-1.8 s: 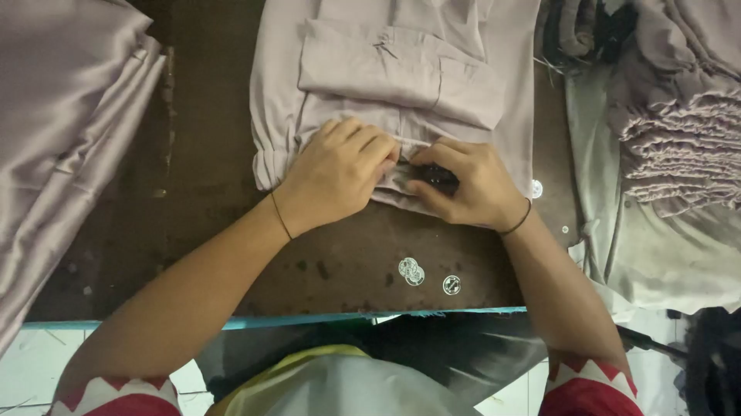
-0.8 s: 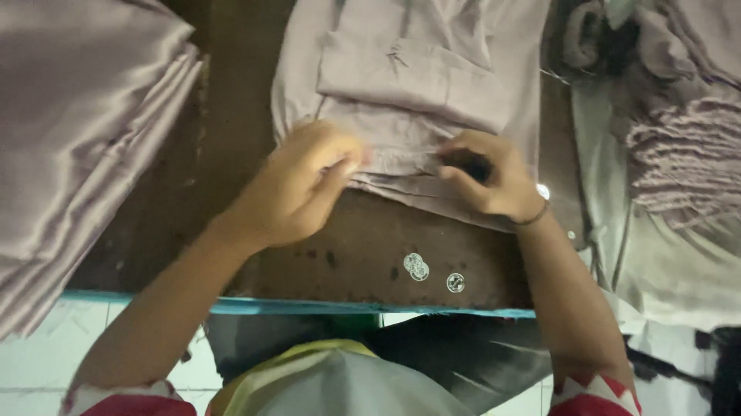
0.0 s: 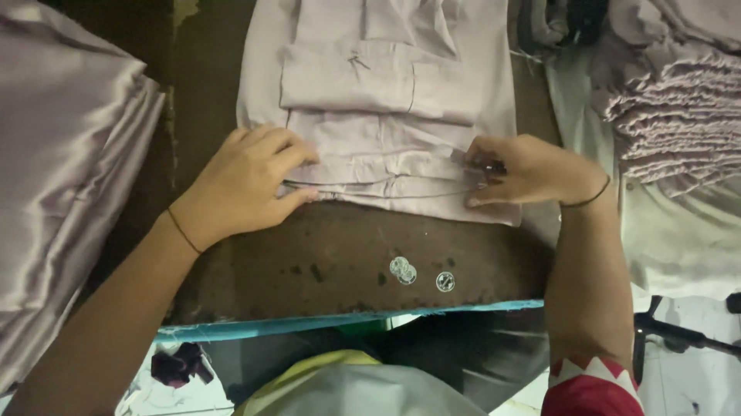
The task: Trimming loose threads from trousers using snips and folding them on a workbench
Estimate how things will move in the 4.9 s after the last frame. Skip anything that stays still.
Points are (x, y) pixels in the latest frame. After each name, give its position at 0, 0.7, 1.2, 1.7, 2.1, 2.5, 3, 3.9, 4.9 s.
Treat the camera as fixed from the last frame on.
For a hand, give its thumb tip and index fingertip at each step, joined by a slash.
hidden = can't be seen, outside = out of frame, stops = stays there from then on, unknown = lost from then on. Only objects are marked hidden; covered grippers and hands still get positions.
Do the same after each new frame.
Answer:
black thread snips: (489, 168) (494, 114) (436, 119) (428, 123) stops
left hand: (312, 199)/(312, 163) (330, 101)/(327, 86) (387, 125)/(384, 117) (386, 125)/(381, 112) (384, 117)/(385, 110) (389, 107)/(393, 105) (388, 103)/(392, 104) (381, 101)/(378, 100) (373, 117)/(374, 112)
right hand: (469, 206)/(469, 169) (483, 124)/(480, 107) (416, 126)/(422, 105) (409, 130)/(416, 109) (411, 134)/(416, 113) (410, 132)/(414, 115) (411, 128)/(414, 115) (410, 130)/(414, 115) (412, 134)/(415, 112)

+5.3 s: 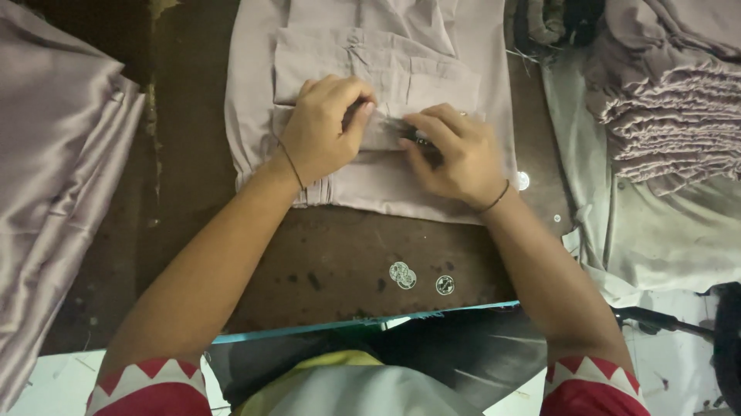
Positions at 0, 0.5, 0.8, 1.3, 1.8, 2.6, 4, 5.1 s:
black thread snips: (412, 133) (410, 135) (413, 136) (414, 139) (427, 135) (592, 81) (520, 93) (454, 123)
left hand: (368, 107)/(369, 109) (376, 106)/(379, 112) (378, 107)/(379, 118) (381, 104)/(385, 108) (258, 100)/(271, 98) (215, 242)/(244, 222) (240, 43)/(240, 49) (331, 135)/(325, 145)
right hand: (404, 138)/(407, 119) (396, 137)/(398, 118) (395, 139)/(397, 121) (395, 143)/(394, 127) (404, 143)/(406, 124) (581, 56)/(577, 57) (498, 87)/(499, 80) (434, 131)/(451, 121)

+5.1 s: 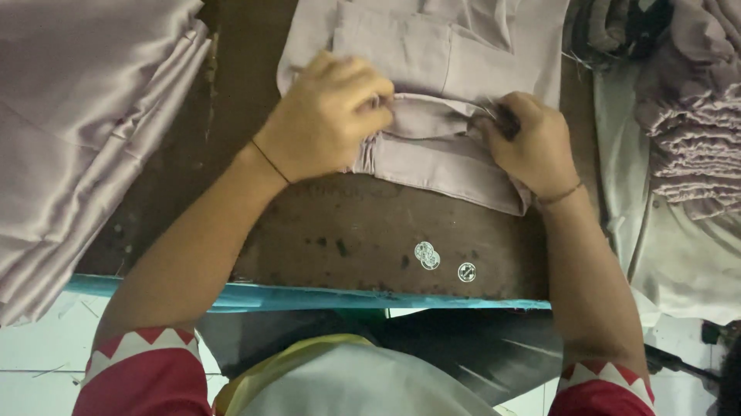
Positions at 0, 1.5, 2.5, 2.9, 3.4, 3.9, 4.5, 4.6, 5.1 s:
mauve trousers: (423, 90) (419, 85) (419, 80) (419, 76) (419, 74) (419, 76) stops
black thread snips: (500, 117) (432, 144) (430, 152) (419, 143) (417, 137) (419, 137) (413, 135) (414, 136) (442, 135)
left hand: (387, 104)/(378, 114) (389, 115)/(383, 116) (392, 113)/(385, 117) (396, 119)/(387, 111) (396, 121)/(388, 113) (394, 120)/(387, 112) (396, 119)/(389, 113) (397, 120)/(390, 112) (388, 108)/(385, 111)
right hand: (479, 122)/(498, 114) (412, 157)/(424, 134) (403, 155)/(412, 144) (400, 159)/(410, 138) (402, 156)/(403, 139) (401, 152)/(404, 142) (385, 148)/(397, 129) (388, 146)/(396, 129) (411, 154)/(419, 135)

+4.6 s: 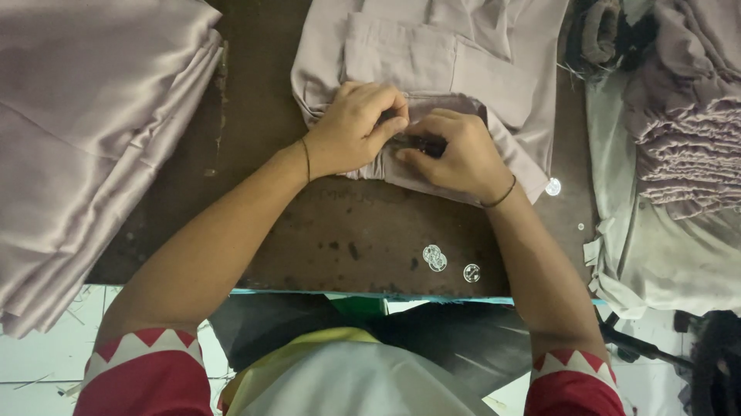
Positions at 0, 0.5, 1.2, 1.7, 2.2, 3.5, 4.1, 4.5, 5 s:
mauve trousers: (428, 88) (427, 91) (434, 97) (432, 97) (434, 105) (429, 111) stops
black thread snips: (425, 143) (454, 143) (479, 116) (472, 98) (484, 105) (513, 161) (515, 180) stops
left hand: (409, 128)/(402, 120) (402, 117)/(399, 120) (200, 307)/(217, 287) (401, 136)/(393, 131) (404, 130)/(398, 137) (470, 185)/(471, 172) (469, 169)/(471, 168) (475, 166)/(476, 166) (478, 164)/(480, 164)
right hand: (400, 153)/(408, 136) (424, 161)/(431, 143) (462, 112)/(458, 106) (472, 92)/(454, 96) (490, 88)/(465, 92) (496, 170)/(508, 145) (494, 183)/(499, 168) stops

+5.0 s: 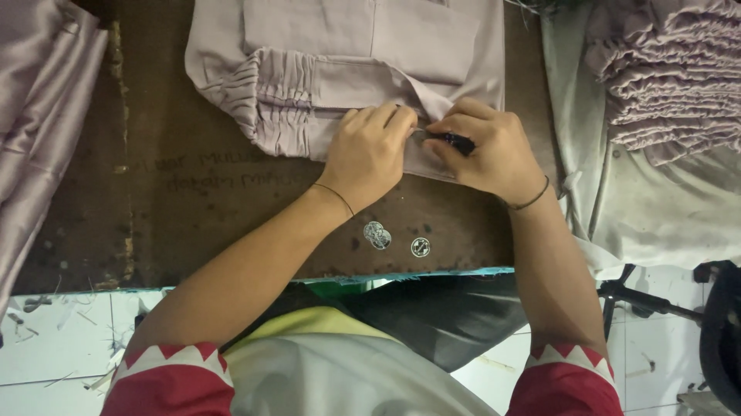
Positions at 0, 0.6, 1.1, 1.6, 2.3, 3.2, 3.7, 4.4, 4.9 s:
mauve trousers: (351, 76) (351, 78) (348, 84) (348, 84) (341, 70) (346, 55) (355, 38) (353, 38) (347, 40)
black thread snips: (448, 139) (449, 141) (451, 137) (501, 117) (546, 87) (518, 106) (490, 102) (506, 88) (465, 115)
left hand: (410, 127)/(412, 127) (410, 129)/(410, 129) (389, 137)/(393, 140) (75, 346)/(83, 338) (352, 131)/(355, 130) (357, 135)/(364, 125) (405, 132)/(393, 136) (425, 103)/(426, 95) (424, 97)/(420, 95)
right hand: (430, 142)/(433, 132) (425, 148)/(435, 133) (422, 149)/(436, 127) (463, 106)/(480, 83) (524, 70)/(536, 67) (479, 98)/(500, 86) (478, 107)/(487, 83) (478, 93)/(482, 82) (442, 121)/(451, 95)

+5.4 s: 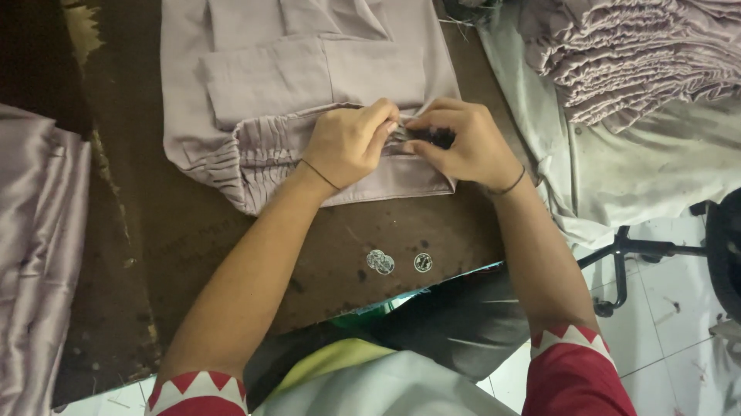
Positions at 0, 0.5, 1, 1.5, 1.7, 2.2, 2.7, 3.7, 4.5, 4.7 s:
mauve trousers: (308, 97) (310, 98) (317, 108) (317, 108) (312, 101) (317, 74) (319, 79) (315, 70) (314, 97) (305, 61)
black thread snips: (428, 135) (430, 135) (448, 135) (430, 180) (358, 182) (292, 159) (299, 157) (456, 151) (476, 184) (504, 121)
left hand: (394, 124)/(391, 125) (395, 125)/(394, 123) (325, 252)/(324, 247) (258, 221)/(191, 186) (252, 158)/(217, 152) (192, 135)/(205, 131) (179, 154)/(175, 139) (218, 184)/(205, 162) (218, 218)/(225, 190) (184, 120)/(149, 86)
right hand: (410, 148)/(409, 129) (411, 146)/(410, 133) (416, 148)/(421, 116) (421, 171)/(399, 152) (354, 176)/(330, 152) (287, 191)/(260, 123) (294, 186)/(269, 125) (419, 182)/(437, 114) (470, 201)/(450, 171) (488, 134)/(472, 127)

